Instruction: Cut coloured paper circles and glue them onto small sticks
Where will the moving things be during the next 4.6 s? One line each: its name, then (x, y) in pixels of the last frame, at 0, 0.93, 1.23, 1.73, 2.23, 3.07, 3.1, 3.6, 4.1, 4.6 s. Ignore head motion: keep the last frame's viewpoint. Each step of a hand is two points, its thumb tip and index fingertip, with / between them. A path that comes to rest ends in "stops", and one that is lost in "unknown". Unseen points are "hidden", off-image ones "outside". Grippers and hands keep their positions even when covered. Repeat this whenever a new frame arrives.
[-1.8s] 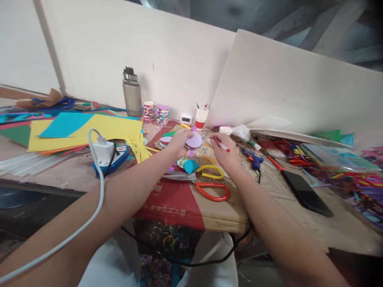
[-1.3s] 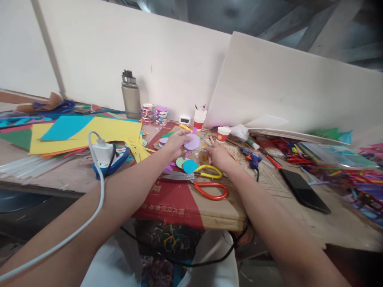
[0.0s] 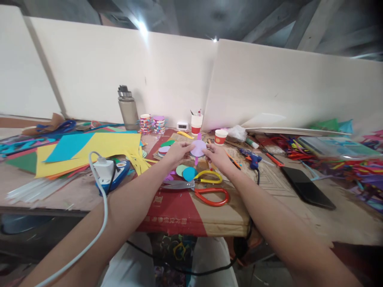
purple paper circle with tabs: (198, 147) (159, 120) stops
yellow paper strip: (152, 160) (152, 160) (152, 160) (152, 160) (152, 160) (144, 163) (144, 162) (150, 153) (188, 137) (188, 146)
left hand: (200, 146)/(196, 148) (165, 122)/(166, 126) (163, 118)/(164, 131) (219, 169)/(209, 177) (230, 190)/(217, 193) (223, 176)/(213, 180) (222, 175)/(212, 180) (219, 169)/(207, 177) (180, 123)/(183, 138) (186, 130)/(187, 133)
right hand: (202, 150)/(201, 150) (199, 156)/(199, 151) (198, 157)/(196, 154) (203, 159)/(196, 155) (174, 159)/(176, 161) (141, 170)/(153, 170) (142, 170)/(153, 170) (148, 156)/(154, 157) (191, 140)/(197, 144) (189, 156)/(187, 149)

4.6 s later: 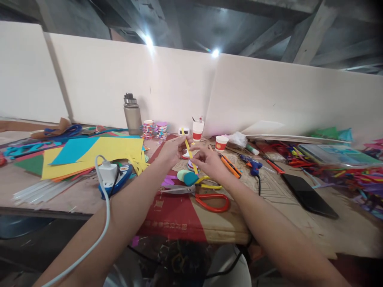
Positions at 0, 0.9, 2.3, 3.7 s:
yellow paper strip: (190, 151) (199, 148) (205, 153) (205, 156)
left hand: (188, 135)/(189, 138) (205, 148)/(199, 156) (212, 157)/(208, 162) (213, 157)/(212, 164)
right hand: (191, 161)/(189, 154) (197, 151)/(200, 156) (204, 146)/(206, 150) (207, 144)/(208, 149)

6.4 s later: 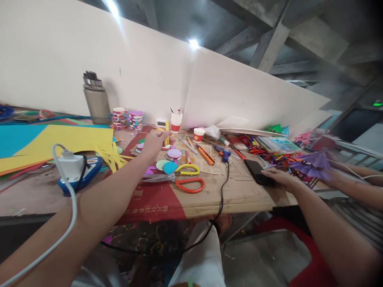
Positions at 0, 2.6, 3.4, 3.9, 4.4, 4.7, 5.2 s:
yellow paper strip: (167, 132) (166, 132) (173, 138) (179, 144) (180, 146) (180, 147) (183, 140)
left hand: (172, 132)/(173, 136) (171, 133)/(172, 137) (179, 137)/(179, 142) (184, 143)/(181, 153) (187, 146)/(182, 155) (188, 147)/(183, 155) (182, 145)/(179, 150)
right hand: (257, 171)/(260, 175) (246, 170)/(258, 168) (222, 144)/(224, 145) (181, 139)/(182, 142) (185, 139)/(186, 142) (185, 138)/(186, 142) (190, 135)/(191, 139)

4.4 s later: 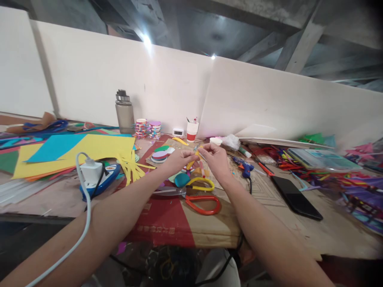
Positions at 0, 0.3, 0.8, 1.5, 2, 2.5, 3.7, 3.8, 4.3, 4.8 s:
yellow paper strip: (194, 156) (194, 157) (198, 150) (190, 145) (191, 145) (189, 144) (187, 148) stops
left hand: (202, 157)/(196, 166) (202, 157)/(197, 166) (196, 155)/(194, 160) (189, 144)/(185, 144) (195, 145)/(196, 147) (194, 143)/(194, 144) (181, 135)/(185, 136) (179, 135)/(184, 135) (182, 135)/(186, 137) (185, 138)/(187, 138)
right hand: (199, 148)/(200, 152) (200, 148)/(201, 152) (205, 145)/(206, 149) (202, 148)/(203, 152) (200, 148)/(201, 151) (199, 148)/(200, 152) (192, 154)/(194, 158) stops

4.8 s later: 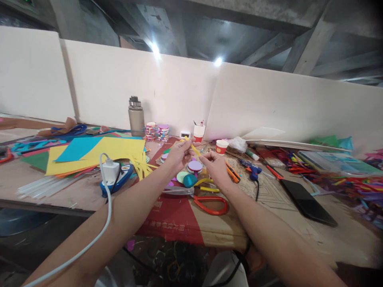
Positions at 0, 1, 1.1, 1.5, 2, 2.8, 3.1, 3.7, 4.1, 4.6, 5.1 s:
yellow paper strip: (194, 149) (190, 147) (188, 147) (180, 140) (168, 139) (179, 149) (182, 150) (183, 150) stops
scissors with red and yellow handles: (198, 193) (198, 193) (198, 193) (198, 193) (205, 178) (207, 159) (207, 162) stops
left hand: (192, 140)/(195, 140) (187, 139)/(189, 140) (186, 139)/(187, 140) (178, 134)/(180, 134) (167, 133)/(167, 133) (183, 143)/(184, 145) (185, 145)/(188, 147) (185, 147)/(186, 151) (186, 147)/(185, 151) (188, 149)/(187, 154) (190, 153)/(187, 157)
right hand: (199, 157)/(201, 161) (206, 157)/(207, 160) (203, 170)/(203, 168) (209, 205)/(192, 189) (207, 181)/(199, 174) (208, 165)/(209, 171) (208, 168)/(206, 176) (209, 169)/(206, 173) (210, 169)/(206, 173) (209, 169)/(208, 176) (207, 167)/(210, 176)

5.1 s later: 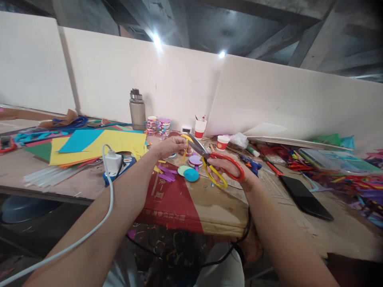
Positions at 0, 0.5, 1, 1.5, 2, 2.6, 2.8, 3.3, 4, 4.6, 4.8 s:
yellow paper strip: (186, 142) (185, 142) (185, 143) (183, 141) (177, 135) (177, 136) (184, 139) (189, 143) (197, 158) (204, 151) (203, 152)
scissors with red and yellow handles: (208, 157) (208, 157) (208, 157) (211, 156) (208, 169) (200, 189) stops
left hand: (191, 147)/(187, 151) (191, 146)/(187, 152) (192, 147)/(188, 150) (188, 137)/(186, 142) (175, 127)/(176, 127) (177, 127)/(177, 128) (185, 130)/(184, 132) (192, 135)/(191, 138) (206, 148)/(194, 156) (209, 153)/(202, 158) (210, 153)/(202, 159)
right hand: (207, 161)/(210, 170) (208, 160)/(212, 171) (208, 160)/(212, 173) (206, 159)/(213, 169) (202, 170)/(199, 165) (207, 195)/(193, 186) (206, 194)/(194, 187) (205, 162)/(201, 159) (200, 144)/(200, 147) (206, 140)/(208, 144) (208, 141)/(209, 145)

